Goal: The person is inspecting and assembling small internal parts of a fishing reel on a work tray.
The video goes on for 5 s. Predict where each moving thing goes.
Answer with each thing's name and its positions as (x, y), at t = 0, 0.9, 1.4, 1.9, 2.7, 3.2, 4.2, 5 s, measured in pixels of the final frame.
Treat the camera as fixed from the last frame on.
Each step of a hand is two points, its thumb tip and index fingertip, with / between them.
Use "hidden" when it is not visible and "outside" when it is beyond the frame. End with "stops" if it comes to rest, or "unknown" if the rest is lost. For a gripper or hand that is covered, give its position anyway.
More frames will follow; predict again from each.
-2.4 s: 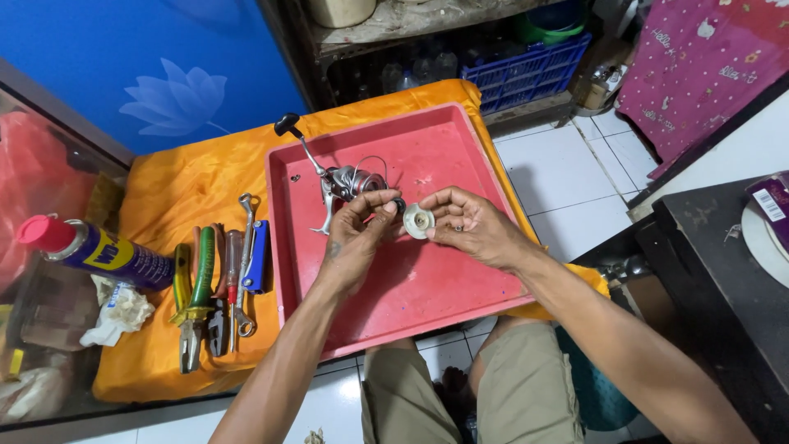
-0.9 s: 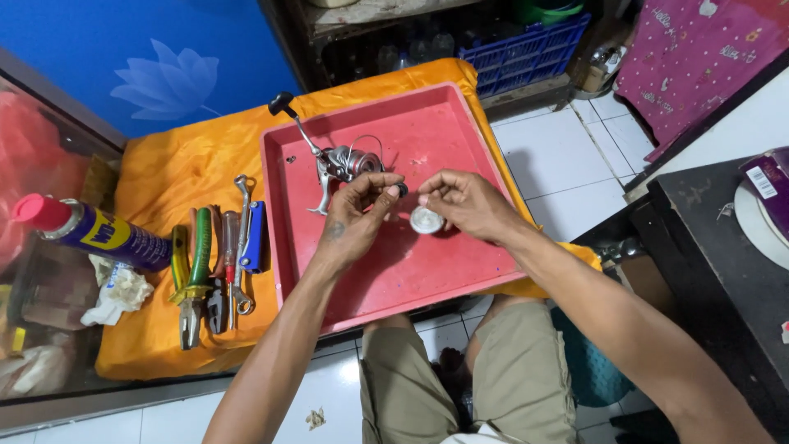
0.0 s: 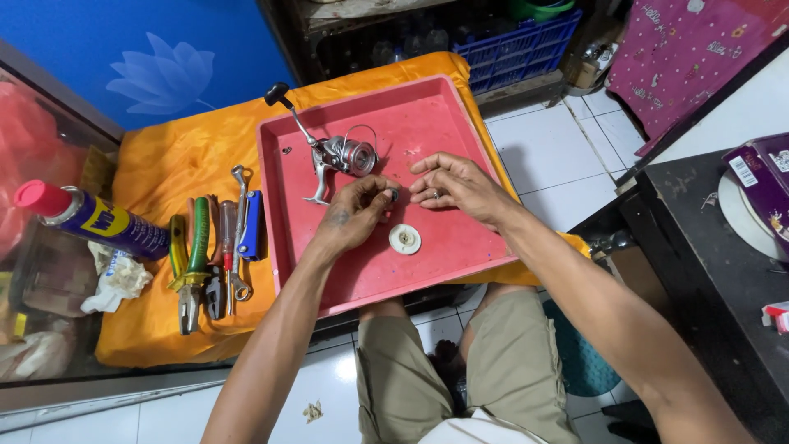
white round plastic reel disc: (404, 239) (401, 238) (401, 237) (400, 237) (404, 232) (402, 226) (404, 201) (411, 198)
small black round reel cap: (393, 194) (398, 208) (397, 210) (394, 211) hidden hidden hidden hidden
left hand: (390, 192)/(399, 188) (400, 206)/(404, 202) (397, 214)/(402, 200) (390, 216)/(404, 202) (391, 242)/(405, 209) (400, 242)/(399, 224) (405, 216)/(404, 200) (416, 216)/(413, 197)
right hand: (430, 180)/(412, 169) (409, 256)/(407, 241) (407, 253)/(404, 239) (411, 253)/(408, 236) (410, 249)/(405, 224) (409, 239)/(404, 220) (414, 206)/(408, 190) (415, 206)/(415, 191)

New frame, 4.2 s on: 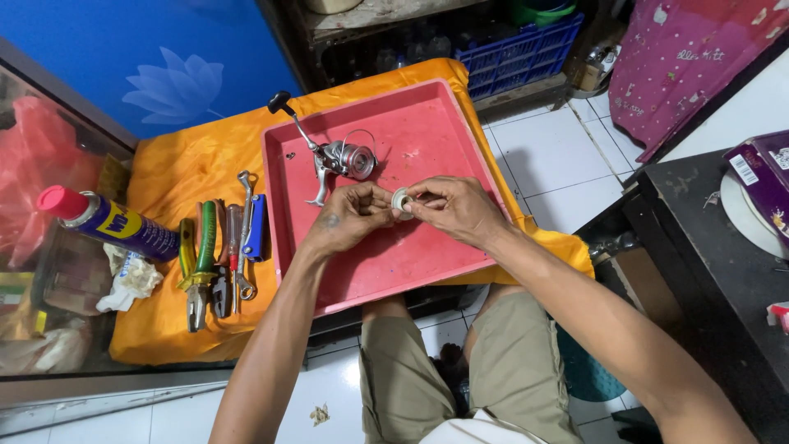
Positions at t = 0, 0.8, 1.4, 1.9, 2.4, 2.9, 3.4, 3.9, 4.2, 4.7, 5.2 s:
white round plastic reel disc: (402, 203) (408, 200) (403, 191) (397, 198) (396, 202) (396, 202) (397, 202) (398, 204) (402, 197) (397, 194) (390, 188)
left hand: (402, 217)/(401, 202) (412, 217)/(409, 199) (396, 199)/(399, 182) (394, 206)/(400, 190) (392, 209)/(399, 194) (392, 210)/(397, 194) (395, 208)/(398, 196) (396, 206)/(399, 196) (402, 209)/(405, 180) (397, 205)/(398, 168) (389, 201)/(389, 164)
right hand: (410, 207)/(405, 193) (412, 207)/(411, 193) (412, 201)/(412, 181) (408, 207)/(407, 188) (406, 209)/(403, 192) (407, 208)/(404, 191) (411, 209)/(403, 191) (412, 209)/(403, 191) (417, 202)/(407, 180) (431, 178)/(423, 160) (463, 234)/(455, 227)

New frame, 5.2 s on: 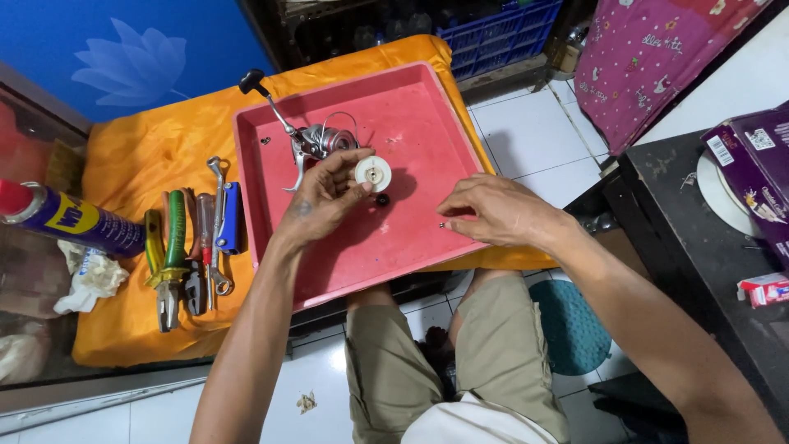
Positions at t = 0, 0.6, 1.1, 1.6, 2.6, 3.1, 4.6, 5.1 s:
white round plastic reel disc: (372, 174) (354, 162) (359, 168) (371, 178) (375, 183) (374, 186) hidden hidden
small black round reel cap: (382, 200) (382, 200) (382, 200) (382, 200) hidden hidden (398, 195) (399, 189)
left hand: (371, 188)/(371, 148) (354, 174)/(348, 138) (359, 182)/(355, 142) (376, 193)/(374, 154) (384, 198)/(386, 166) (371, 199)/(376, 168) (400, 210)/(399, 186) (403, 204)/(402, 177)
right hand: (450, 221)/(441, 213) (437, 217)/(435, 219) (431, 218)/(424, 220) (391, 198)/(378, 185) (389, 193)/(387, 184) (401, 182)/(399, 175) (422, 191)/(409, 190) (411, 187)/(400, 181)

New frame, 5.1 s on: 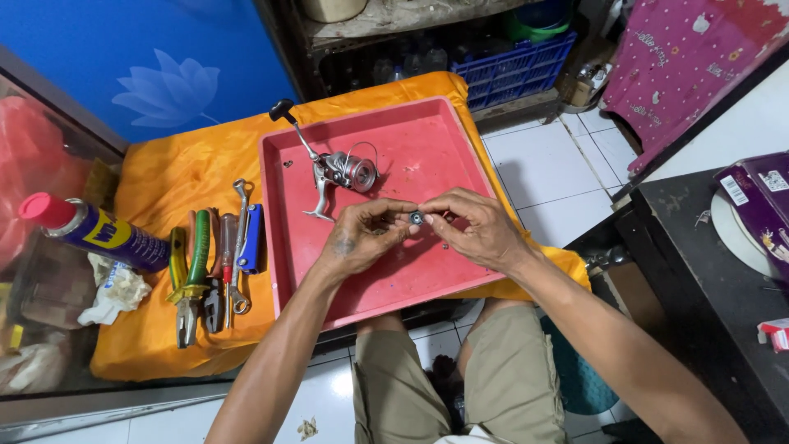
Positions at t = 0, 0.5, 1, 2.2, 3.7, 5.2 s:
left hand: (419, 232)/(419, 205) (418, 230)/(419, 202) (418, 232)/(417, 204) (420, 231)/(419, 204) (415, 222)/(417, 207) (418, 214)/(423, 196)
right hand: (427, 216)/(417, 210) (434, 215)/(432, 191) (439, 213)/(422, 202) (427, 220)/(417, 215) (425, 221)/(416, 215) (431, 213)/(422, 206)

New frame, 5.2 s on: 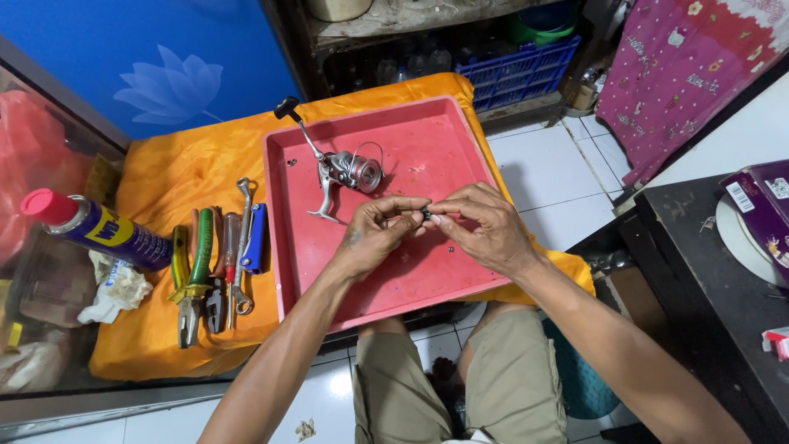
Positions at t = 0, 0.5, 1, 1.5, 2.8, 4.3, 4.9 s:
left hand: (425, 217)/(430, 199) (424, 216)/(428, 204) (423, 219)/(427, 206) (420, 214)/(423, 203) (424, 221)/(428, 209) (423, 223)/(426, 206) (429, 234)/(425, 204)

